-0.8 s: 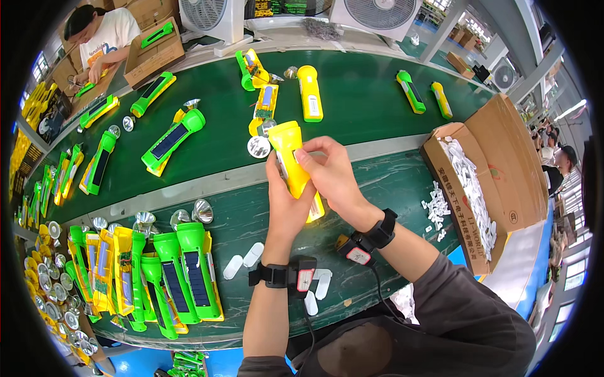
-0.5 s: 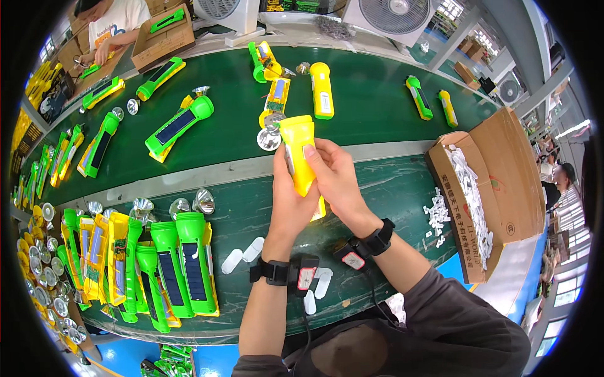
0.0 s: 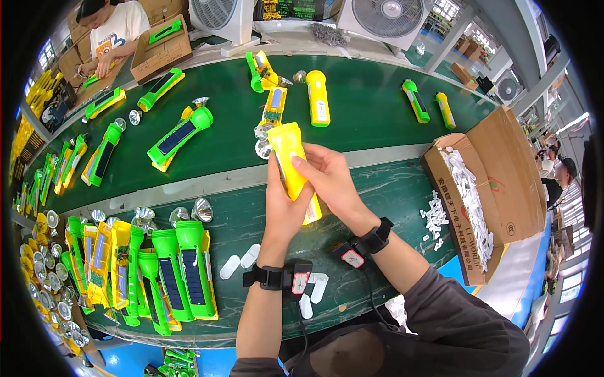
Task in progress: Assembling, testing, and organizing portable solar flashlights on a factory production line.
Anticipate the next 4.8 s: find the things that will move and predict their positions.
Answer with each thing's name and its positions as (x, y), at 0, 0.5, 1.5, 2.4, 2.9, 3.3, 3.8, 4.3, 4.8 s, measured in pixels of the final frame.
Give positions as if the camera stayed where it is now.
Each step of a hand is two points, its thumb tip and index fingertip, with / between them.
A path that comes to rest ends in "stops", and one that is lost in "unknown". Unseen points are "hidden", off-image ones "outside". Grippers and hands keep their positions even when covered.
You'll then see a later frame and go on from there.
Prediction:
green and yellow solar flashlight: (294, 172) (301, 172) (371, 105) (388, 105) stops
yellow flashlight half with battery: (273, 110) (273, 110) (273, 110) (259, 113) (295, 159) (232, 157) (76, 252) (82, 247) (82, 247)
green and yellow solar flashlight: (261, 71) (261, 71) (261, 71) (261, 71) (261, 71) (261, 71) (270, 73) (270, 74) (274, 88)
left hand: (310, 181)/(286, 145) (314, 182)/(291, 146) (289, 174)/(279, 159) (284, 175)/(269, 158) (298, 177)/(269, 148) (218, 189)/(196, 158) (82, 271)/(63, 267) (118, 278)/(85, 258) (277, 171)/(258, 155)
right hand: (296, 157)/(291, 150) (304, 162)/(298, 151) (362, 117)/(374, 98) (269, 123)/(259, 103) (310, 156)/(294, 142) (319, 148)/(328, 105) (273, 69)/(288, 61) (270, 82)/(281, 74) (290, 88)/(290, 96)

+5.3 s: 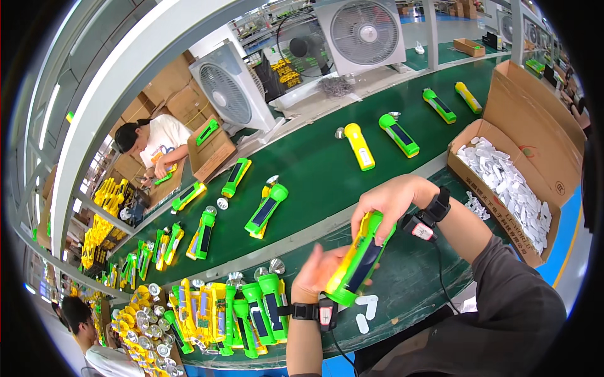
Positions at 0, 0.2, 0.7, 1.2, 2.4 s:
green and yellow solar flashlight: (360, 259) (353, 264) (315, 222) (323, 224) (324, 219)
left hand: (313, 242)/(367, 246) (349, 271)/(374, 248) (325, 214)/(320, 207) (308, 225)/(323, 209) (310, 228)/(318, 209)
right hand: (375, 245)/(352, 236) (371, 248)/(352, 239) (349, 228)/(341, 208) (353, 237)/(346, 217) (352, 225)/(345, 216)

